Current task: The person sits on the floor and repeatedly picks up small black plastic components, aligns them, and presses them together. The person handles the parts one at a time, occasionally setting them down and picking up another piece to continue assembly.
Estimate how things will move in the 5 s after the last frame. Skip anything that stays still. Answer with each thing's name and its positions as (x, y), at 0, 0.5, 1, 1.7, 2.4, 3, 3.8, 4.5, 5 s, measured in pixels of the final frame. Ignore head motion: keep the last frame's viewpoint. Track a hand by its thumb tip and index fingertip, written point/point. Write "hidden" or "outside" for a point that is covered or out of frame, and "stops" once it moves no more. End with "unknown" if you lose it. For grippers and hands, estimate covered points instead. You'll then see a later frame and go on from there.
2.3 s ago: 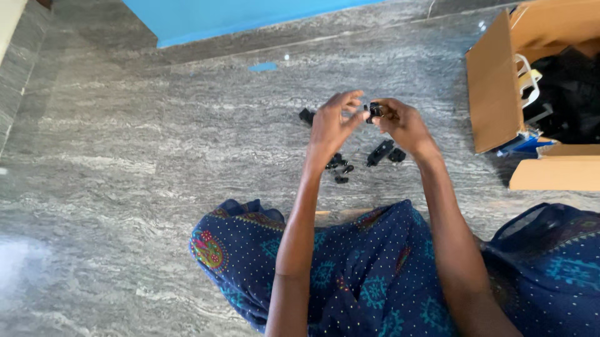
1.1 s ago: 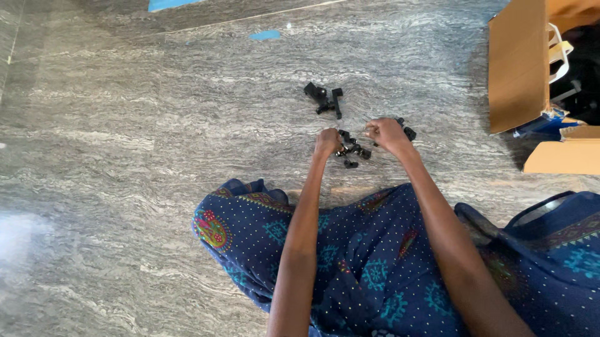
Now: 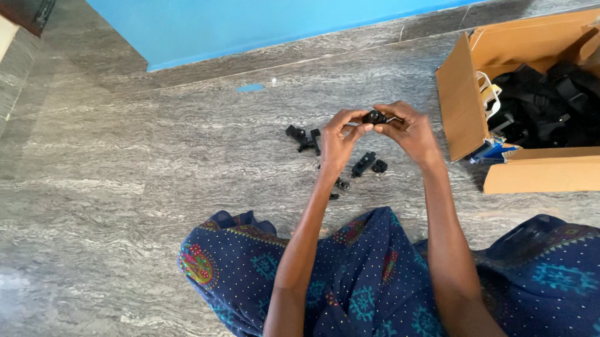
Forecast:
black plastic swivel clip: (378, 117) (384, 113) (398, 124) (401, 129) (398, 131) (394, 129) (399, 129) (396, 131) (394, 127)
black plastic swivel clip: (368, 118) (372, 114) (382, 129) (383, 132) (384, 133) (384, 130) (383, 127) stops
left hand: (371, 126)/(367, 112) (372, 125)/(367, 107) (380, 140)/(379, 121) (378, 140)/(381, 121) (382, 141)/(383, 121) (392, 147)/(384, 115) (376, 137)/(375, 114) (378, 143)/(380, 120) (375, 140)/(378, 119)
right hand: (376, 130)/(375, 109) (381, 126)/(383, 105) (397, 134)/(403, 114) (390, 149)/(392, 119) (388, 139)/(393, 117) (402, 132)/(394, 118) (396, 138)/(400, 118) (391, 137)/(398, 124) (386, 130)/(389, 124)

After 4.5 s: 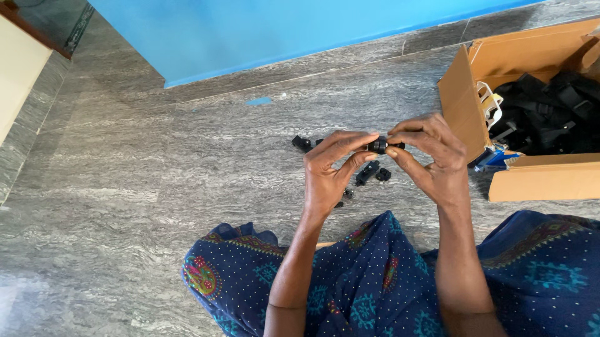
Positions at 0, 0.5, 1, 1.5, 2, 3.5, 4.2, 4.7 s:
black plastic swivel clip: (390, 145) (388, 141) (382, 141) (388, 144) (388, 144) (384, 132) stops
black plastic swivel clip: (376, 146) (374, 143) (371, 142) (369, 148) (371, 147) (367, 137) (367, 136) (370, 140)
left hand: (373, 156)/(374, 135) (370, 153)/(373, 133) (368, 150)/(375, 127) (368, 156)/(372, 138) (366, 153)/(372, 135) (362, 141)/(364, 123) (365, 147)/(364, 126) (368, 150)/(369, 130)
right hand: (386, 151)/(392, 138) (381, 144)/(384, 139) (376, 141)/(383, 133) (373, 150)/(376, 136) (374, 150)/(379, 135) (394, 132)/(391, 111) (388, 145)/(388, 124) (386, 144)/(386, 123)

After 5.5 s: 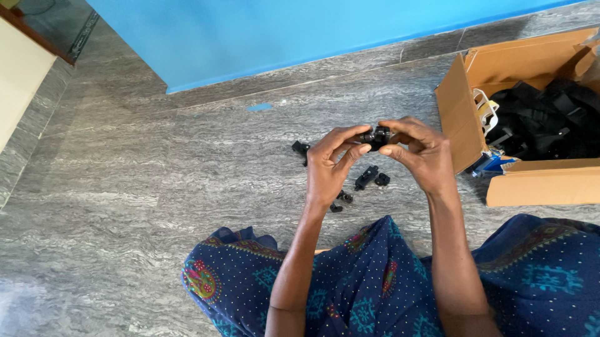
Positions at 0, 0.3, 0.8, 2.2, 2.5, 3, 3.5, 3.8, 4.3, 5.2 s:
black plastic swivel clip: (367, 138) (362, 138) (359, 141) (359, 140) (360, 141) (359, 144) (369, 136) (367, 135) (355, 132) (358, 134)
left hand: (368, 149)/(367, 126) (372, 149)/(368, 122) (371, 147)/(370, 126) (374, 148)/(367, 128) (376, 150)/(371, 130) (374, 150)/(371, 133) (380, 146)/(373, 121) (376, 144)/(370, 122) (361, 140)/(351, 121) (364, 144)/(359, 119)
right hand: (380, 152)/(383, 126) (378, 150)/(379, 120) (376, 153)/(377, 128) (376, 147)/(377, 123) (378, 150)/(379, 126) (378, 149)/(378, 129) (388, 136)/(390, 121) (393, 135)/(394, 120) (398, 134)/(398, 112) (389, 144)/(386, 122)

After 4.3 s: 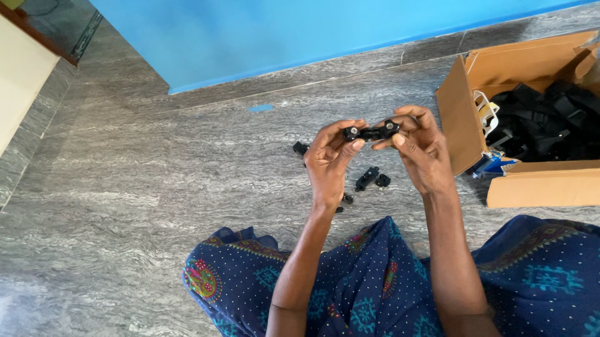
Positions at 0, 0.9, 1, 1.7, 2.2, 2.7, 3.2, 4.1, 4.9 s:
black plastic swivel clip: (388, 129) (385, 134) (384, 135) (385, 135) (378, 138) (377, 139) (377, 141) (375, 137) (377, 134)
black plastic swivel clip: (353, 134) (357, 135) (359, 136) (370, 135) (364, 166) (359, 197) (353, 228) stops
left hand: (361, 142)/(350, 123) (364, 146)/(359, 121) (367, 147)/(364, 121) (369, 146)/(370, 123) (375, 152)/(376, 128) (374, 149)/(375, 130) (375, 150)/(378, 131) (371, 145)/(374, 126) (373, 145)/(372, 122)
right hand: (397, 136)/(397, 114) (388, 146)/(385, 125) (386, 146)/(384, 126) (376, 154)/(379, 126) (379, 149)/(380, 128) (379, 148)/(380, 133) (384, 146)/(382, 135) (383, 134)/(380, 135) (380, 137)/(380, 130)

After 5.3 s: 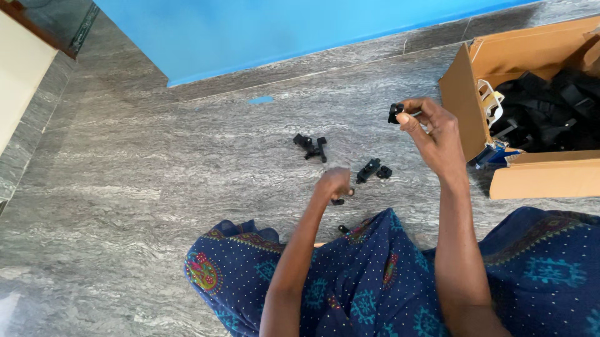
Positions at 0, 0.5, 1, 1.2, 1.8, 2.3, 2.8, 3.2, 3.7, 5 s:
black plastic swivel clip: (396, 113) (395, 114) (396, 111) (396, 111) (389, 127) (389, 129) (389, 128) (387, 128) (387, 129) (396, 130)
black plastic swivel clip: (343, 229) (355, 192) (367, 156) (362, 143) (361, 128) (364, 126) (365, 123) (364, 123) (364, 124) (367, 128)
left hand: (351, 195)/(341, 192) (358, 214)/(357, 213) (369, 163)/(366, 154) (364, 150)/(363, 137) (360, 136)/(358, 120) (363, 136)/(361, 119) (363, 134)/(362, 117) (365, 133)/(362, 118) (365, 133)/(363, 121) (363, 136)/(360, 115)
right hand: (398, 117)/(401, 109) (394, 120)/(402, 110) (399, 117)/(402, 108) (401, 112)/(398, 105) (370, 127)/(368, 121) (367, 134)/(367, 125) (368, 128)/(366, 122) (368, 126)/(367, 123) (367, 123)/(367, 127) (369, 133)/(371, 118)

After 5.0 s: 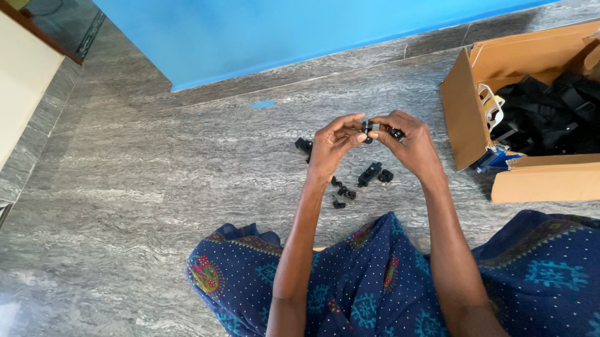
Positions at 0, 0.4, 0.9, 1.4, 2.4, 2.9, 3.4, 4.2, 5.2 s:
black plastic swivel clip: (397, 134) (394, 133) (392, 132) (407, 133) (409, 131) (402, 138) (399, 141) (401, 138) (410, 138)
black plastic swivel clip: (367, 131) (369, 129) (368, 128) (392, 120) (365, 126) (368, 129) (369, 129) (369, 128) (371, 132)
left hand: (364, 139)/(361, 118) (367, 137)/(364, 121) (369, 137)/(367, 120) (347, 122)/(362, 111) (363, 133)/(362, 115) (365, 135)/(364, 119) stops
right hand: (370, 136)/(372, 121) (370, 129)/(373, 120) (374, 120)/(373, 129) (407, 107)/(400, 125) (381, 125)/(387, 111) (372, 138)/(375, 119) (373, 139)/(376, 121) (371, 139)/(375, 119) (378, 141)/(383, 119)

